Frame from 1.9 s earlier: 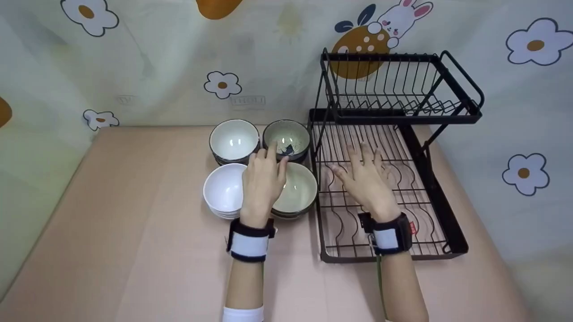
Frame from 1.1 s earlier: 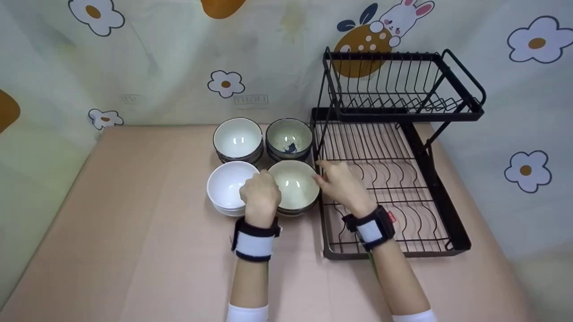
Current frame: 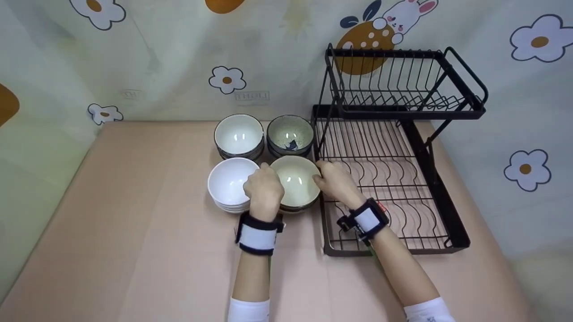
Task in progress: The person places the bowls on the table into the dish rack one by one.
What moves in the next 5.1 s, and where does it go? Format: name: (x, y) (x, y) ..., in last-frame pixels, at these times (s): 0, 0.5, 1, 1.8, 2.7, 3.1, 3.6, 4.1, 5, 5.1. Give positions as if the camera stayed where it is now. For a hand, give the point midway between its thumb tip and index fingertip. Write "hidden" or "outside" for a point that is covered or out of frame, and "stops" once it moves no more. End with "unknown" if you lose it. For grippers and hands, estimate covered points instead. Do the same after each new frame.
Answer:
pale green bowl with dark rim: (295, 182) (300, 173) (316, 167) (335, 169) (360, 166) (366, 154) (364, 140) (352, 126) (340, 128) (339, 128)
left hand: (264, 180) (268, 171) (284, 170) (300, 171) (323, 199) (320, 205) stops
right hand: (312, 175) (320, 165) (340, 158) (349, 157) (377, 153) (384, 144) (368, 130) (344, 128) (328, 133) (327, 133)

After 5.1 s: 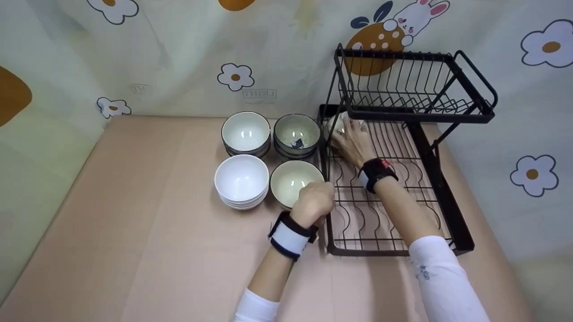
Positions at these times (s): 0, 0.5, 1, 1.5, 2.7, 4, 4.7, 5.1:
pale green bowl with dark rim: (295, 183) (295, 183) (295, 183) (295, 183) (295, 182) (297, 184) (304, 174) (328, 165)
left hand: (325, 205) (325, 205) (325, 206) (325, 206) (317, 198) (312, 200) (308, 195) (321, 192)
right hand: (333, 133) (333, 131) (333, 135) (334, 136) (352, 165) (345, 173) (342, 169) (350, 162)

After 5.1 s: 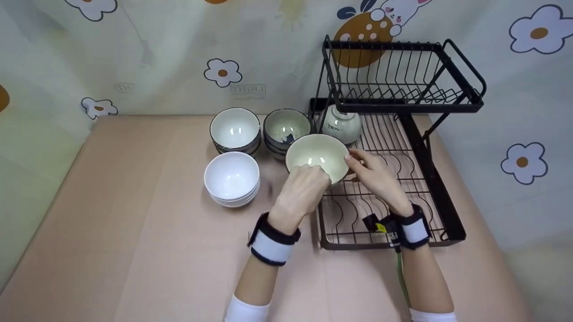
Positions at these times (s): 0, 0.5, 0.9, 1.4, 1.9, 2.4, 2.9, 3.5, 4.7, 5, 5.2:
pale green bowl with dark rim: (318, 159) (335, 156) (338, 156) (345, 154) (361, 152) (377, 148) (386, 132) (386, 130) (385, 126) stops
left hand: (312, 187) (326, 186) (329, 186) (336, 178) (319, 184) stops
right hand: (341, 155) (353, 151) (354, 149) (363, 147) (374, 146) (384, 142) (383, 136) (381, 132) (372, 127) stops

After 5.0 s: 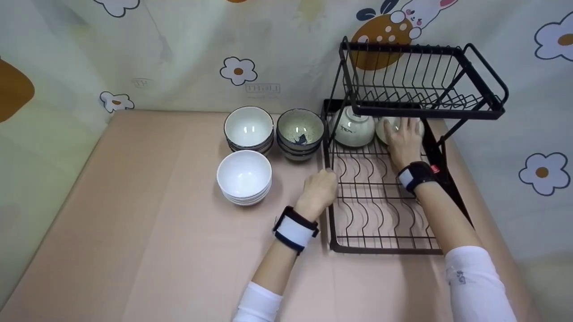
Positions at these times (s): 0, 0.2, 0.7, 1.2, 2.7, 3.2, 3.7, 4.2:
left hand: (326, 186) (327, 187) (328, 187) (328, 186) (324, 152) (303, 147) (299, 149) (296, 147)
right hand: (385, 132) (385, 134) (387, 133) (389, 136) (374, 166) stops

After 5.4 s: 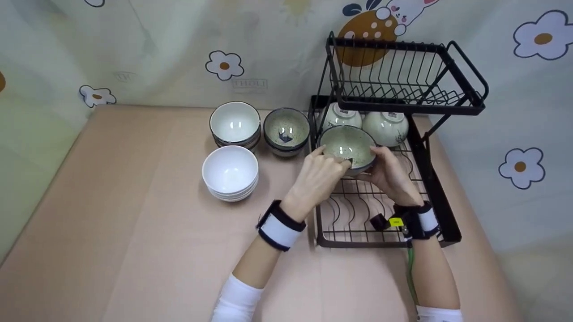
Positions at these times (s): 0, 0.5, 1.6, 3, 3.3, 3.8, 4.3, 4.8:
left hand: (334, 170) (331, 159) (317, 184) (319, 183) (319, 183) (315, 175) (299, 147) (289, 152)
right hand: (362, 145) (369, 142) (352, 144) (337, 152) (344, 150) (363, 146) (359, 149) (357, 150)

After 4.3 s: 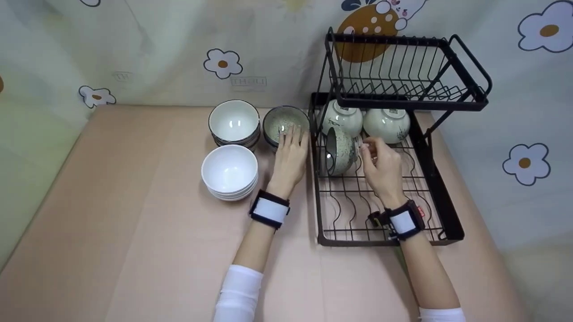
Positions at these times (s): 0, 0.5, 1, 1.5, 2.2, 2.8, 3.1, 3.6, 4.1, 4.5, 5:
speckled gray-green bowl with blue motif: (286, 126) (286, 127) (287, 129) (292, 127) (311, 127) (358, 143) (358, 143) (360, 142) (368, 140) (383, 138) (383, 142)
left hand: (299, 145) (289, 150) (287, 148) (288, 147) (304, 150) (344, 166) (345, 167) (346, 166) (333, 159) (317, 187) (316, 189)
right hand: (360, 147) (357, 147) (358, 147) (356, 148) (374, 139) (379, 134) (377, 135) (378, 134) (387, 131) (400, 130) (387, 132)

